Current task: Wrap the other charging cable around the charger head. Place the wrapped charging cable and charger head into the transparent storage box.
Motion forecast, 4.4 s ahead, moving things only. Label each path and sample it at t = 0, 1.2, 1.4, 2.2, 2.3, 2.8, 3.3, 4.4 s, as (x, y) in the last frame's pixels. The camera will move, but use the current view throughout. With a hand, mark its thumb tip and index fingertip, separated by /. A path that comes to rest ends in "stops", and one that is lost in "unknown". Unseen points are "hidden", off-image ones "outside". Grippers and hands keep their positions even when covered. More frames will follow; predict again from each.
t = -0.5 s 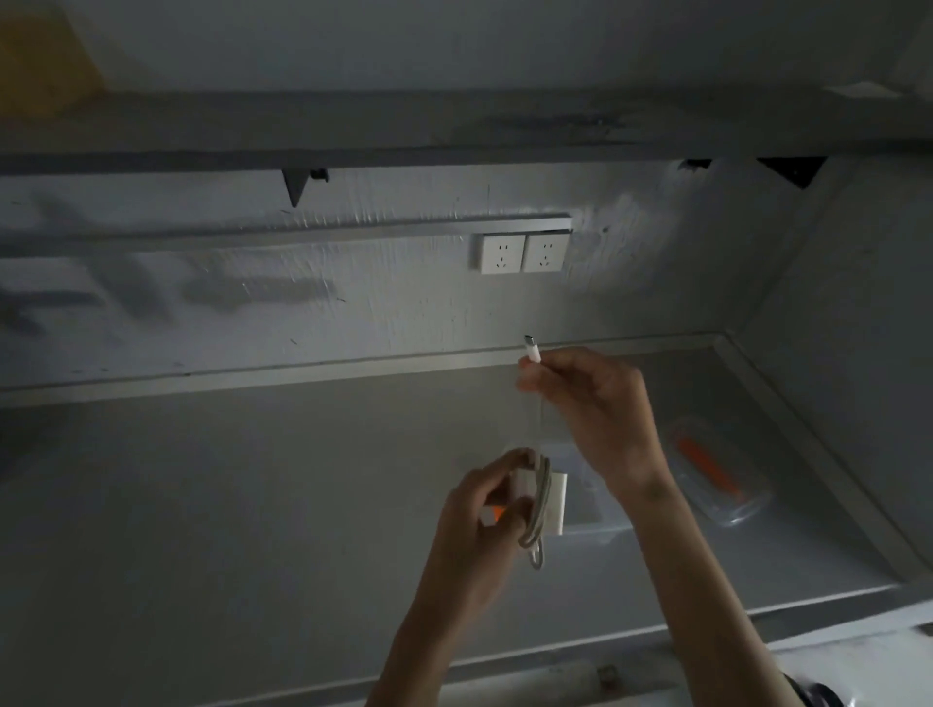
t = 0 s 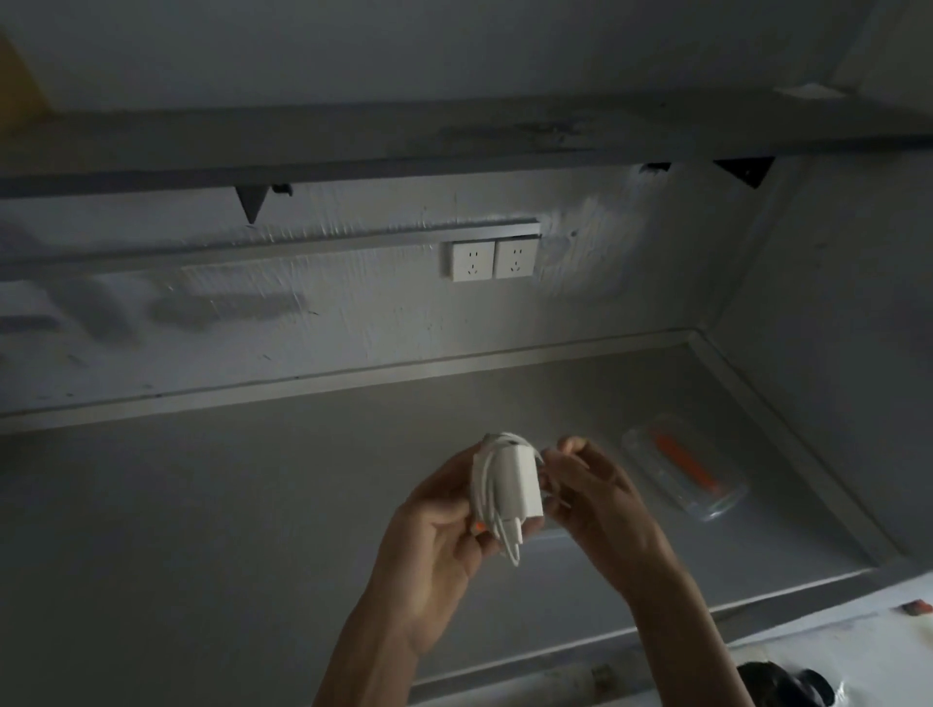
white charger with coiled cable: (513, 484) (516, 482) (516, 483) (504, 474) (496, 477) (485, 496) (553, 550) (564, 489)
left hand: (490, 494)/(521, 454) (490, 435)/(537, 444) (478, 426)/(526, 446) (465, 415)/(508, 429) (456, 418)/(501, 433) (457, 448)/(481, 450) (538, 537)/(537, 535) (556, 482)/(556, 491)
right hand: (548, 456)/(554, 458) (546, 460)/(530, 454) (541, 482)/(539, 477) (536, 469)/(514, 484) (524, 483)/(503, 475) (496, 534)/(500, 487) (585, 545)/(559, 544) (608, 489)/(603, 457)

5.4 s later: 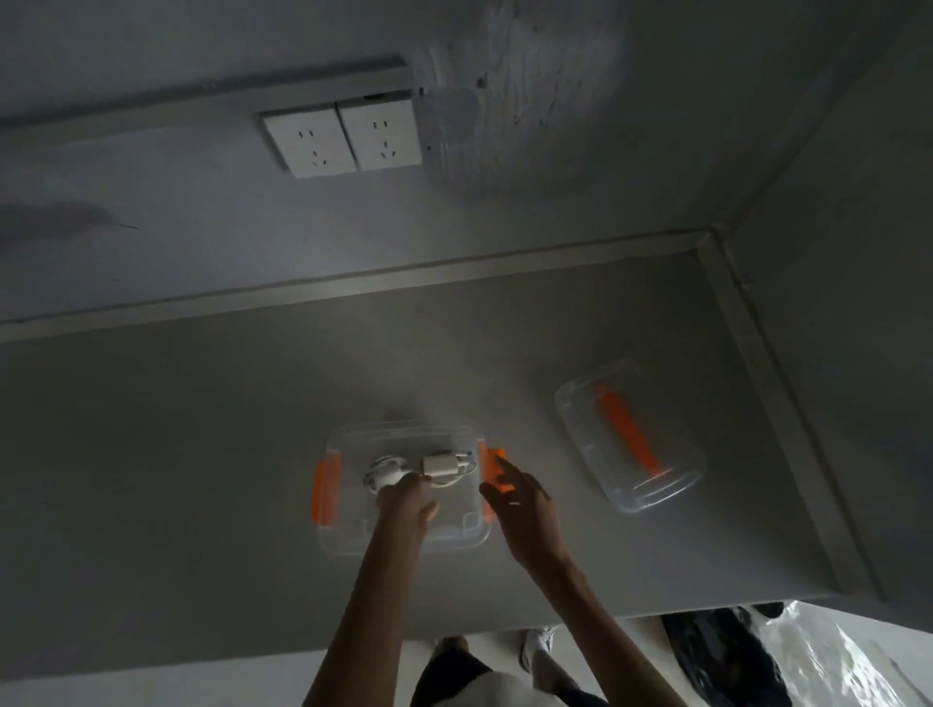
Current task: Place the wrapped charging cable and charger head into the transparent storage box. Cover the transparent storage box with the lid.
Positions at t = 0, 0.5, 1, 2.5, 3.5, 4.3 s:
transparent lid with orange handle: (630, 434) (626, 435) (631, 413) (411, 481) (401, 478) (400, 478)
left hand: (428, 481)/(421, 481) (585, 382)/(572, 366) (599, 356)/(583, 347) (334, 501)/(322, 489) (320, 498)/(314, 470) (322, 500)/(317, 476)
right hand: (486, 484)/(495, 453) (674, 478)/(698, 489) (676, 454)/(696, 455) (479, 475)/(487, 438) (465, 470)/(503, 446) (456, 481)/(467, 469)

